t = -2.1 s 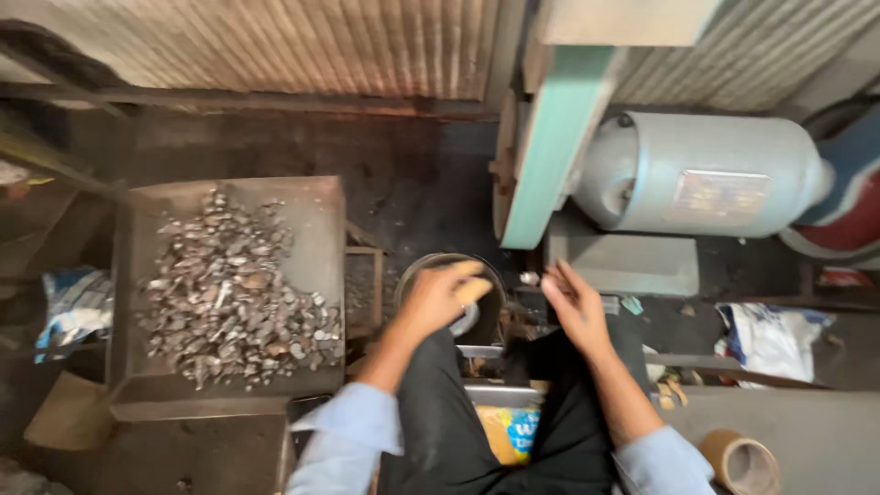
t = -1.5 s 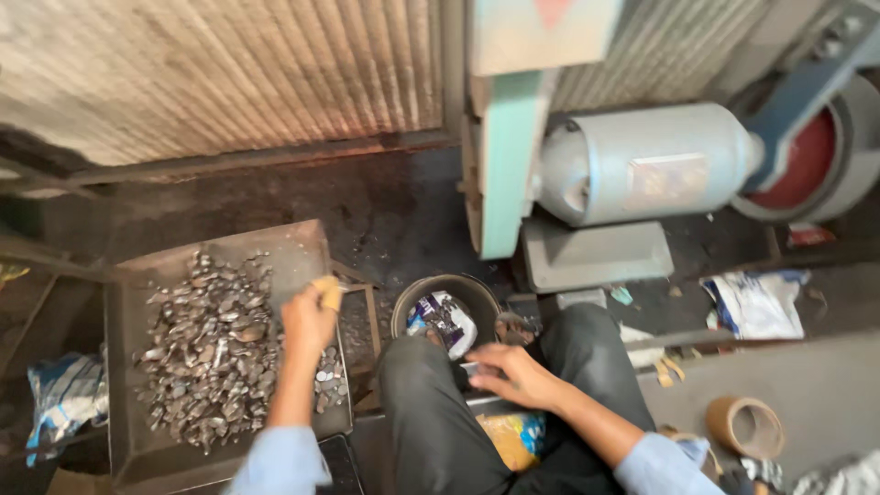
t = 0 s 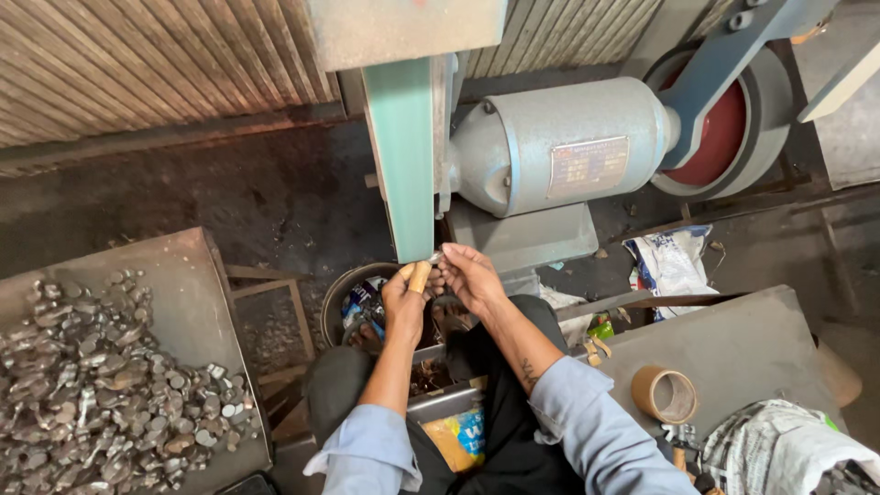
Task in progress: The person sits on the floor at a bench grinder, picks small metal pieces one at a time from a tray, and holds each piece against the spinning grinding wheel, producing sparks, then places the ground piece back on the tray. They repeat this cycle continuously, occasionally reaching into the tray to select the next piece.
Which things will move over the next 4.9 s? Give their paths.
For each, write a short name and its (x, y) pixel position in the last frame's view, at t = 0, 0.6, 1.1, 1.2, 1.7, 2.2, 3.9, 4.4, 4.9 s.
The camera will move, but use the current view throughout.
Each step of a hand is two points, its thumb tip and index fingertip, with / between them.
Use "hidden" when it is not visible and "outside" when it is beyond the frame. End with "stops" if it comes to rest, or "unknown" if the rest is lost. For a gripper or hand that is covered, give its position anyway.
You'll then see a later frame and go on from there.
left hand: (424, 266)/(433, 262) (179, 293)/(164, 274) (178, 291)/(164, 265) (185, 289)/(180, 271) (231, 296)/(214, 274) (423, 339)/(422, 322) (176, 311)/(173, 300) (176, 308)/(156, 282) (441, 361)/(441, 341)
right hand: (446, 240)/(440, 242) (433, 362)/(427, 337) (430, 392)/(420, 358) (430, 391)/(420, 357) (417, 399)/(407, 366) (450, 336)/(442, 323) (445, 393)/(439, 368) (438, 439)/(419, 414) (461, 347)/(450, 338)

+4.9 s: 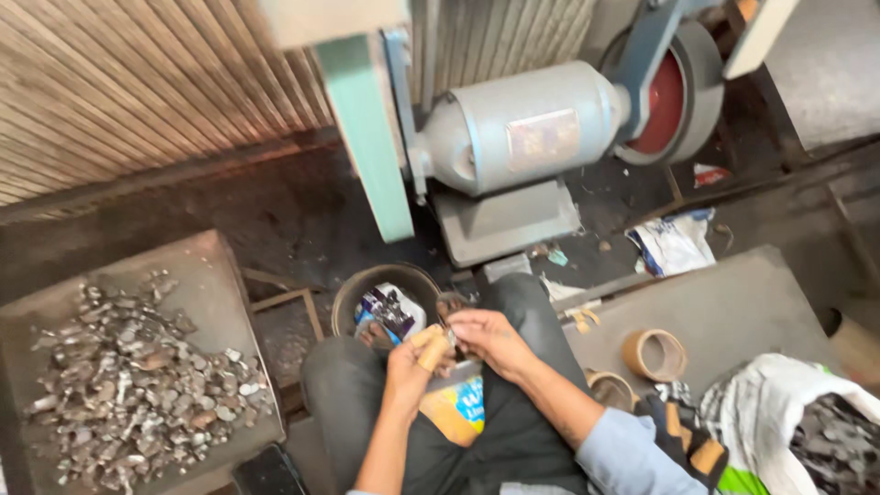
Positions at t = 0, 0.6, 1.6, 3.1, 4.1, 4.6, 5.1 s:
small metal piece: (448, 333) (425, 249) hidden hidden hidden hidden hidden
small metal piece: hidden hidden hidden hidden (404, 310) (434, 273) (428, 245)
left hand: (442, 344)/(442, 328) (418, 259)/(426, 251) (210, 319)/(204, 312) (426, 247)/(435, 241) (380, 312)/(382, 297) (425, 283)/(432, 273) (422, 252)/(429, 244)
right hand: (459, 330)/(449, 323) (436, 235)/(430, 233) (425, 358)/(417, 331) (439, 229)/(431, 228) (418, 321)/(417, 295) (447, 260)/(440, 259) (434, 225)/(430, 227)

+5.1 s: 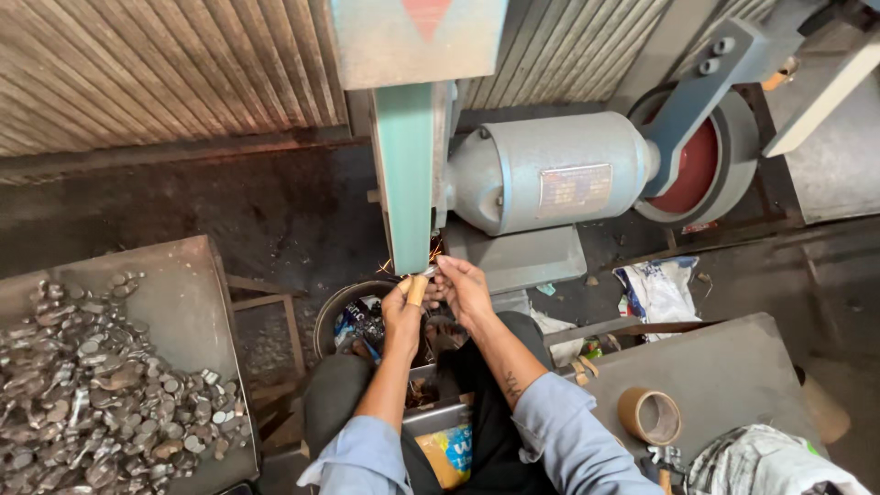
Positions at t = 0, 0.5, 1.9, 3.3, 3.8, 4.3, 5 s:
small metal piece: (430, 271) (433, 311) hidden hidden hidden hidden hidden
small shiny metal piece: hidden hidden (271, 329) (429, 273) (453, 328) (344, 340) (106, 287)
left hand: (423, 278)/(430, 270) (246, 286)/(235, 289) (279, 331)/(253, 304) (422, 284)/(432, 276) (438, 343)/(435, 323) (363, 344)/(342, 312) (321, 326)/(331, 313)
right hand: (439, 252)/(435, 253) (450, 329)/(445, 310) (392, 396)/(384, 362) (441, 255)/(437, 268) (466, 310)/(454, 303) (451, 332)/(446, 307) (403, 370)/(395, 338)

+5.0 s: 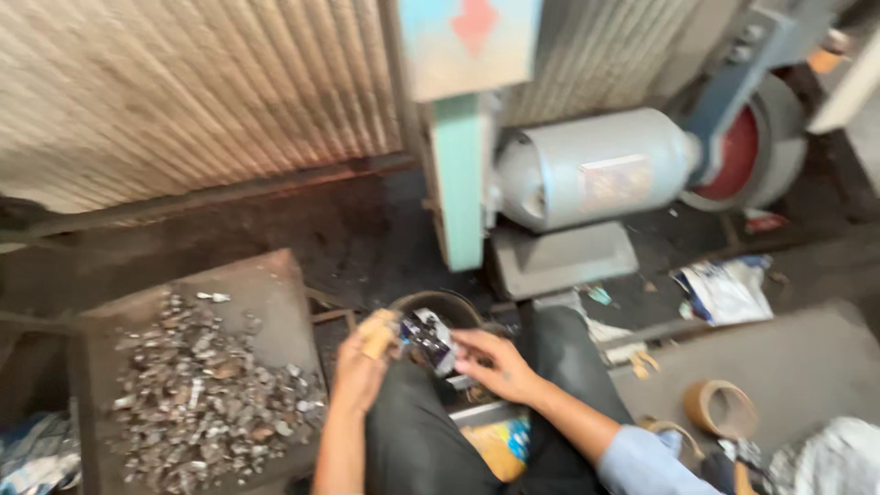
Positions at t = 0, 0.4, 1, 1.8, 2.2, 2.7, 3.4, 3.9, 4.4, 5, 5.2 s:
small metal piece: (396, 327) (495, 353) (479, 278) (489, 340) hidden hidden hidden hidden hidden hidden hidden
small metal piece: hidden hidden hidden hidden hidden (455, 345) (476, 278) (483, 275) (501, 357) hidden hidden
left hand: (386, 327)/(393, 316) (484, 369)/(488, 354) (469, 285)/(478, 280) (475, 353)/(471, 329) (278, 315)/(257, 308) (456, 357)/(445, 330) (471, 290)/(480, 280) (479, 283)/(489, 280) (493, 366)/(486, 344) (296, 364)/(300, 355) (296, 361)/(298, 338)
right hand: (462, 366)/(453, 337) (507, 341)/(497, 332) (488, 260)/(483, 268) (508, 336)/(499, 318) (478, 384)/(472, 358) (473, 342)/(458, 334) (489, 266)/(479, 263) (493, 263)/(484, 259) (521, 352)/(506, 334) (464, 397)/(454, 370) (462, 397)/(451, 371)

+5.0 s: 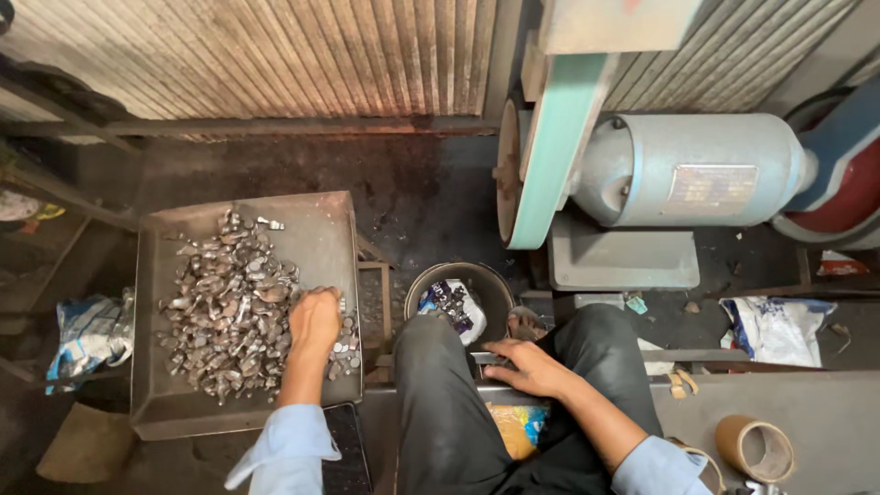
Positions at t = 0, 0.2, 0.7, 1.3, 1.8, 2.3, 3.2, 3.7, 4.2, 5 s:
small metal piece: hidden hidden hidden (519, 335) (528, 278) (530, 259) hidden hidden hidden hidden
small metal piece: hidden hidden hidden hidden hidden hidden hidden hidden (387, 289) (530, 308)
left hand: (334, 304)/(339, 297) (335, 302)/(341, 281) (350, 279)/(344, 258) (506, 349)/(503, 324) (517, 291)/(525, 282) (522, 271)/(531, 265) (349, 307)/(351, 302) (348, 297)/(350, 293) (384, 290)/(384, 275) (518, 313)/(525, 303)
right hand: (490, 374)/(484, 345) (487, 373)/(481, 345) (484, 366)/(481, 338) (536, 339)/(528, 322) (546, 272)/(533, 263) (544, 247)/(534, 240) unknown

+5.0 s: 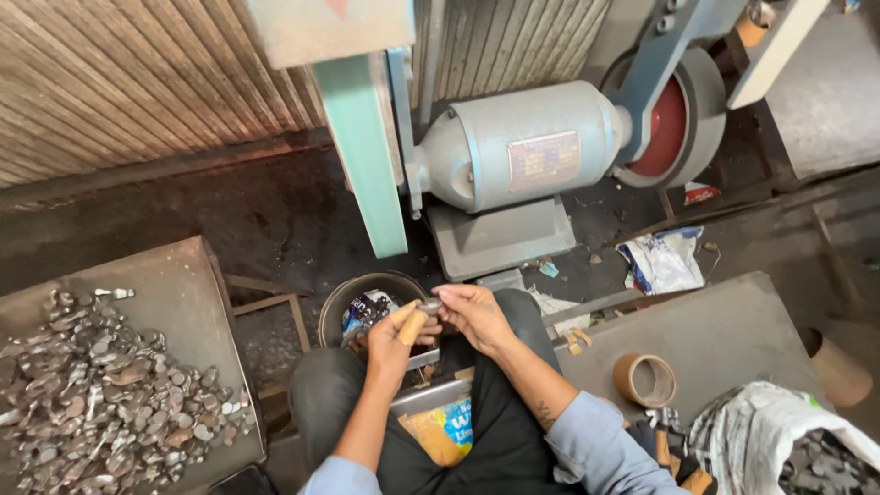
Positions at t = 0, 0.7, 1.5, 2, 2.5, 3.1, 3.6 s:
small metal piece: (430, 305) (423, 260) hidden hidden hidden hidden hidden
small metal piece: hidden hidden hidden (253, 354) (424, 334) (421, 269) (425, 257)
left hand: (419, 314)/(425, 301) (413, 265)/(423, 263) (347, 356)/(327, 338) (261, 369)/(245, 345) (417, 352)/(408, 325) (412, 281)/(418, 270) (418, 264)/(426, 259)
right hand: (445, 293)/(436, 290) (431, 242)/(422, 243) (447, 312)/(444, 288) (395, 369)/(382, 351) (444, 323)/(433, 324) (435, 253)/(426, 262) (435, 238)/(427, 250)

